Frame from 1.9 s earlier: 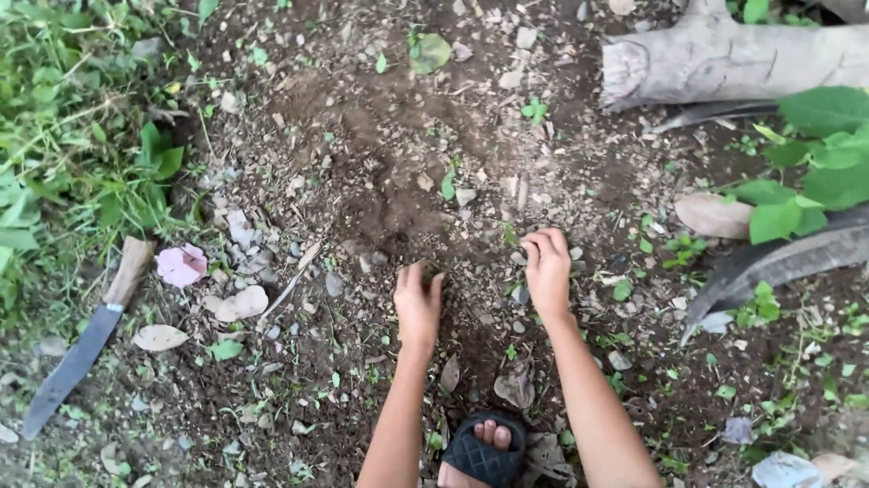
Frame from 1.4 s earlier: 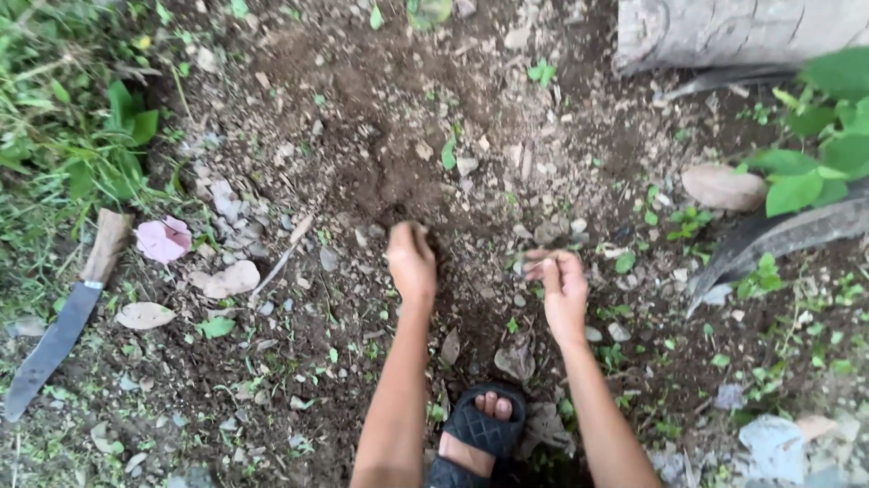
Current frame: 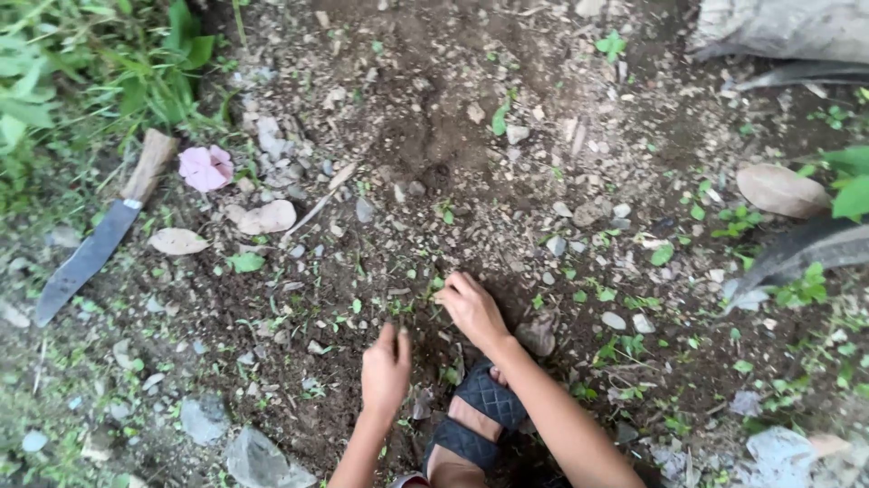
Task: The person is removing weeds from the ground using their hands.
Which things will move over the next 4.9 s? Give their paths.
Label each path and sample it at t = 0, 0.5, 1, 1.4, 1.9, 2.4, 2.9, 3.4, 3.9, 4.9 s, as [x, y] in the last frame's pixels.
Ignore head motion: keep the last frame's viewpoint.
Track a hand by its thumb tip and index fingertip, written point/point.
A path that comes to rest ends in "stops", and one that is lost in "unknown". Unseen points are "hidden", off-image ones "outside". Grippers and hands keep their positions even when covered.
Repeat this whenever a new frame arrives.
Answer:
bunch of small green weeds: hidden hidden hidden [527, 296] [511, 315] [564, 310] hidden hidden hidden [811, 323]
left hand: [406, 332]/[403, 335] [408, 330]/[387, 335] [426, 281]/[423, 292] [415, 238]/[413, 238] [428, 249]/[428, 250] [509, 300]/[506, 297] [637, 265]/[624, 250] [601, 249]/[594, 247] [604, 246]/[603, 243] [721, 313]/[719, 302]
right hand: [441, 301]/[441, 295] [435, 321]/[439, 317] [440, 335]/[448, 334] [531, 300]/[526, 308] [508, 322]/[508, 338] [559, 313]/[553, 322] [741, 338]/[739, 326] [649, 266]/[657, 258] [698, 279]/[696, 278] [799, 315]/[807, 307]

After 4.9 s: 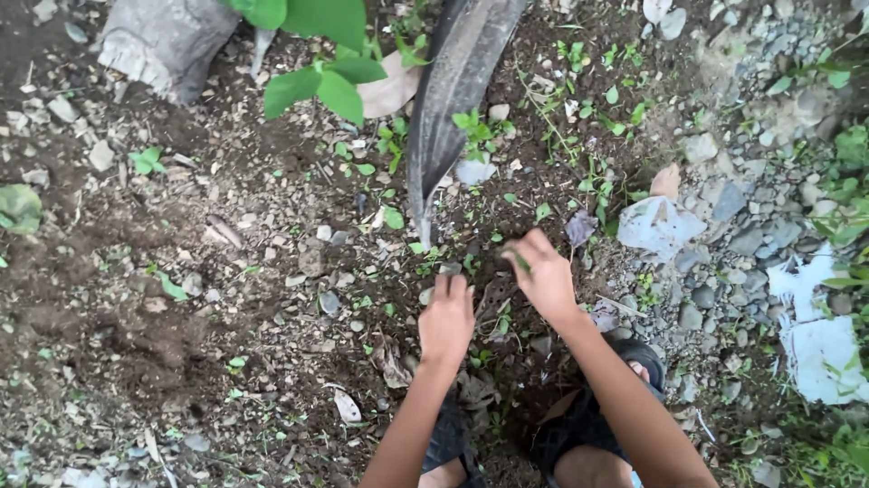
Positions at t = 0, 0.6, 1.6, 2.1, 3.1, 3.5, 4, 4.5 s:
dry leaf with dark holes: [497, 296] [497, 296] hidden hidden hidden hidden [442, 289] [409, 270]
small reddish-brown dead leaf: hidden hidden hidden [470, 249] [567, 147] stops
bunch of small green weeds: [517, 259] [453, 231] [550, 284] [570, 246] [550, 238] [533, 244] [487, 286] [496, 285]
left hand: [465, 290]/[459, 282] [433, 241]/[424, 236] [506, 295]/[488, 287] [438, 272]/[439, 262] [465, 238]/[467, 241] [436, 287]/[437, 286] [452, 315]/[455, 296] [470, 330]/[461, 325]
right hand: [507, 258]/[507, 249] [454, 234]/[454, 223] [546, 289]/[546, 264] [563, 244]/[561, 226] [534, 234]/[537, 223] [535, 251]/[523, 227] [490, 288]/[479, 275] [495, 278]/[482, 257]

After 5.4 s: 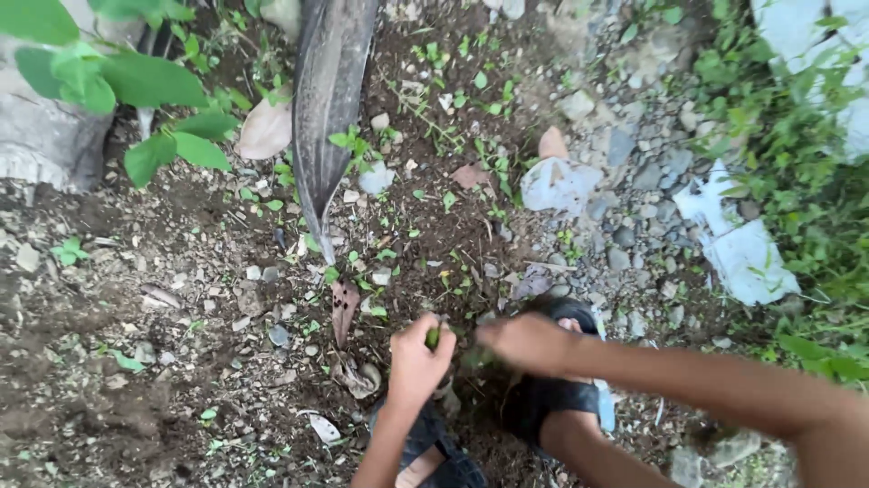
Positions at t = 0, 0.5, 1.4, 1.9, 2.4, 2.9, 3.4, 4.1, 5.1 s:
pinkish oval dry leaf: [551, 142] [551, 142] [636, 145] [623, 141] stops
bunch of small green weeds: [477, 355] [548, 250] [590, 190] [544, 170] [625, 157] [561, 141] [551, 131] [555, 69] [517, 67]
bunch of thin weed sprigs: [433, 338] [457, 269] [490, 176] [511, 227] [515, 207] [537, 180] [506, 119] [479, 119] [482, 93]
left hand: [445, 330]/[436, 337] [496, 281]/[489, 281] [508, 193]/[500, 182] [516, 229]/[511, 230] [521, 214]/[519, 212] [537, 182]/[533, 178] [510, 118]/[495, 109] [480, 100]/[476, 106] [484, 84]/[478, 89]
right hand: [500, 349]/[489, 342] [536, 259]/[545, 235] [585, 184]/[584, 172] [534, 171]/[537, 167] [613, 148]/[602, 145] [556, 138]/[555, 127] [546, 133]/[545, 117] [552, 69]/[558, 55] [511, 62]/[515, 52]

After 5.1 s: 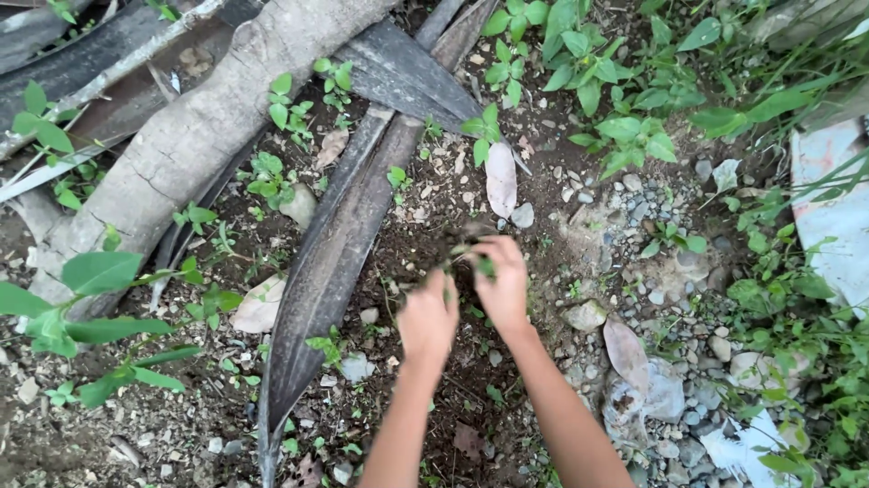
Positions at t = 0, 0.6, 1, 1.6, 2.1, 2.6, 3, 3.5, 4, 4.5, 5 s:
long dark dried palm sheath: [330, 258] [330, 258] [330, 258] [330, 258] [330, 258] [247, 237] [248, 248] stops
bunch of small green weeds: [481, 263] [495, 246] [413, 320] [389, 358] [393, 356] [407, 290] [354, 307] [407, 284] [327, 320] [429, 337] [371, 353]
bunch of thin weed sprigs: [445, 287] [407, 384] [346, 341] [356, 382] [326, 382] [280, 347] [282, 341] [254, 364] [275, 401] [293, 350] [283, 372]
left hand: [446, 280]/[443, 282] [418, 366]/[419, 364] [357, 337]/[347, 332] [356, 366]/[364, 365] [338, 384]/[342, 375] [240, 321]/[236, 314] [298, 331]/[269, 340] [256, 365]/[264, 365] [281, 388]/[280, 391] [301, 357]/[260, 341] [285, 371]/[279, 373]
right hand: [475, 258]/[478, 250] [485, 236]/[487, 227] [405, 306]/[404, 301] [381, 358]/[369, 360] [371, 358]/[369, 330] [390, 291]/[386, 288] [346, 314]/[353, 293] [380, 289]/[381, 284] [318, 317]/[312, 308] [401, 323]/[400, 321] [361, 348]/[351, 336]

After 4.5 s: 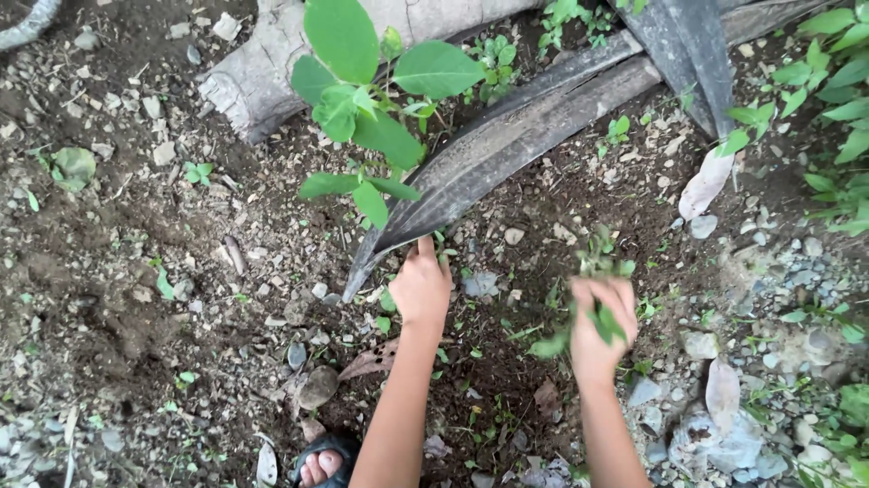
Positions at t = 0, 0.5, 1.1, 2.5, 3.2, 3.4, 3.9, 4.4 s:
bunch of small green weeds: [597, 309] [523, 293] [501, 292] [517, 302] [506, 313] [511, 314] [508, 387] [662, 447]
bunch of thin weed sprigs: [440, 252] [426, 267] [439, 263] hidden hidden [321, 266] [452, 375] [541, 368]
left hand: [442, 262]/[418, 229] [429, 267]/[422, 266] [439, 260]/[423, 273] [354, 287]/[341, 262] [340, 252]/[337, 245] [309, 265]/[314, 265] [457, 363]/[476, 355] [561, 369]/[558, 372]
right hand: [573, 282]/[574, 280] [514, 284]/[513, 268] [484, 280]/[487, 275] [499, 290]/[498, 293] [488, 304]/[486, 309] [492, 307]/[490, 311] [497, 369]/[500, 358] [634, 451]/[649, 422]

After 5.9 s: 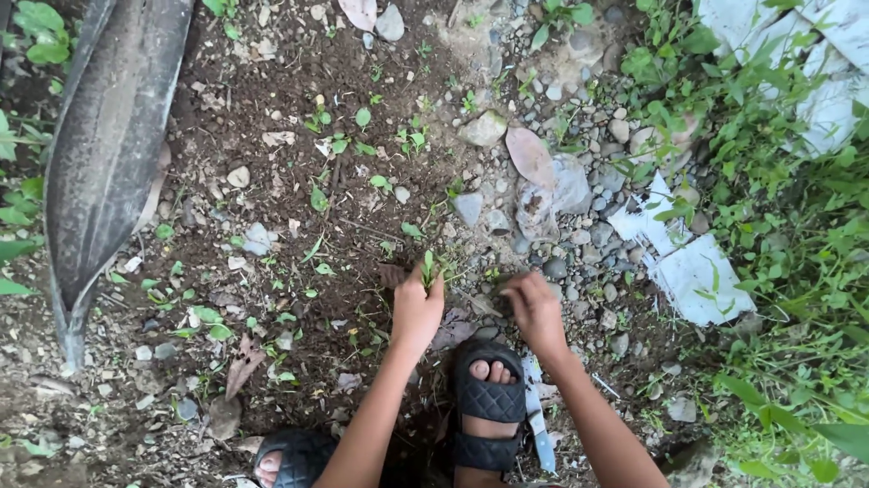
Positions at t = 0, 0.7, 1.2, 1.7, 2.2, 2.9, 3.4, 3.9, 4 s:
bunch of thin weed sprigs: [430, 270] [482, 279] [537, 262] [530, 250] [513, 244] [497, 237] [473, 213] [447, 201] [437, 194]
leafy long-stemmed weed bunch: hidden hidden [632, 211] [604, 218] [576, 182] [573, 148] [560, 128] [523, 116] [520, 112]
left hand: [440, 277]/[434, 259] [493, 282]/[485, 278] [546, 270]/[539, 263] [540, 258]/[536, 255] [525, 248]/[521, 240] [511, 244]/[503, 231] [485, 219]/[484, 212] [459, 214]/[458, 200] [448, 209]/[448, 192]
right hand: [510, 292]/[512, 286] [546, 274]/[548, 272] [620, 244]/[620, 238] [608, 228]/[609, 212] [601, 205]/[601, 170] [587, 177]/[594, 166] [568, 152]/[577, 138] [541, 138]/[553, 127] [538, 140]/[546, 126]

